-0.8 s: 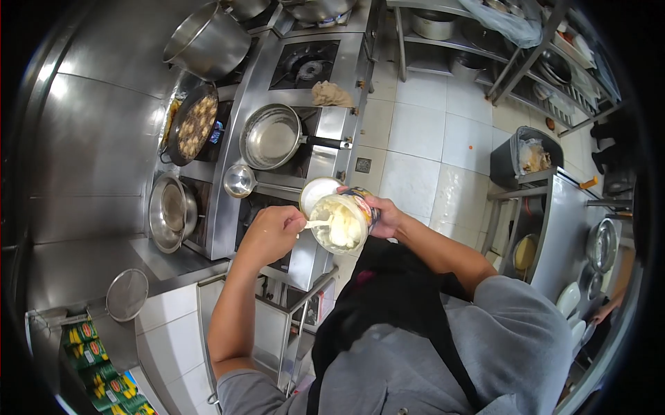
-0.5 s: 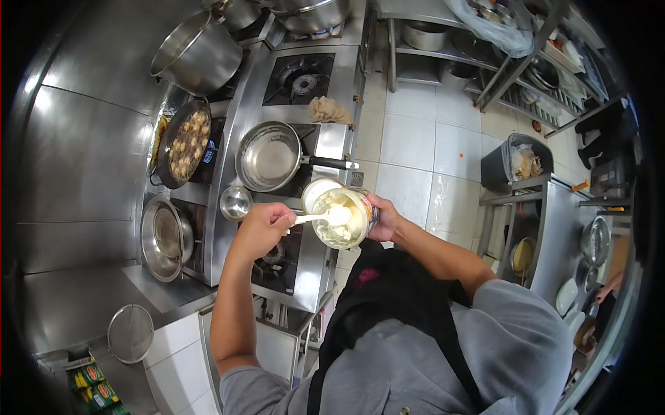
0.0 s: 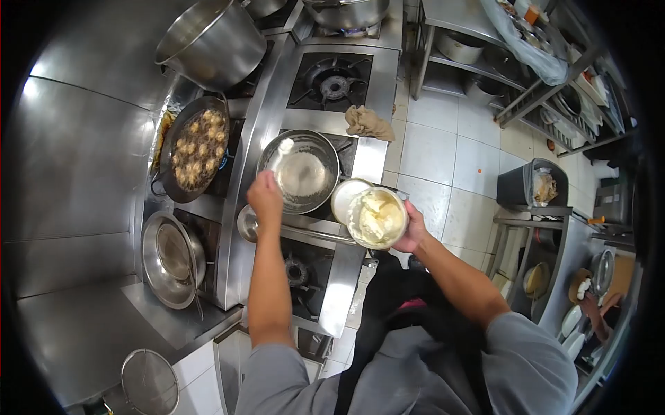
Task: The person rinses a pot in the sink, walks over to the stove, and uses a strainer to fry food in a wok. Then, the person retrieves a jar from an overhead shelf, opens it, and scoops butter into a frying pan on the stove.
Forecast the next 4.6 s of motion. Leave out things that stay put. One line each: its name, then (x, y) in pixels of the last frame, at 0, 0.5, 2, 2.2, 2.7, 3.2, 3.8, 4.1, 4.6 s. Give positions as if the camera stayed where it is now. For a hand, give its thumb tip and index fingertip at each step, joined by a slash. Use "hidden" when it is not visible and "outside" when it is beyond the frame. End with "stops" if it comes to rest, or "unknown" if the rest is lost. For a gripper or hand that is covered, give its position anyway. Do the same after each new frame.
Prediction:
clear plastic butter jar: (377, 218) (385, 209) (360, 195) (359, 196) (374, 201) (396, 211) (404, 215) (407, 217) hidden
round yellow-rimmed jar lid: (350, 198) (358, 188) (339, 166) (338, 167) (350, 181) (369, 191) (374, 194) (377, 195) hidden
white plastic spoon: (279, 158) (290, 176) (345, 192) (344, 193) (275, 157) (288, 176) (286, 178) (298, 180) (297, 177)
left hand: (273, 173)/(272, 175) (275, 187)/(273, 190) (333, 196)/(329, 198) (331, 194)/(329, 198) (266, 169)/(266, 170) (283, 183)/(282, 186) (281, 184)/(281, 185) (291, 185)/(290, 187) (288, 177)/(288, 179)
right hand: (409, 196)/(376, 197) (414, 190)/(382, 191) (392, 172)/(364, 166) (391, 172)/(362, 167) (405, 180)/(374, 181) (427, 194)/(396, 192) unknown

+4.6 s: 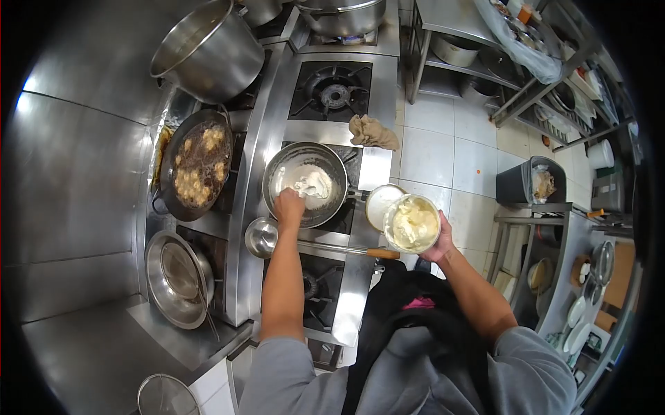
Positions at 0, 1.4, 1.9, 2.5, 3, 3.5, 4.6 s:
clear plastic butter jar: hidden (408, 226) (377, 243) (397, 388) outside outside outside
round yellow-rimmed jar lid: hidden (381, 205) (353, 222) (363, 401) outside outside outside
white plastic spoon: (304, 191) (294, 201) (319, 261) hidden hidden hidden hidden
left hand: (295, 191)/(295, 193) (286, 207)/(287, 209) (291, 275)/(292, 274) outside outside outside outside

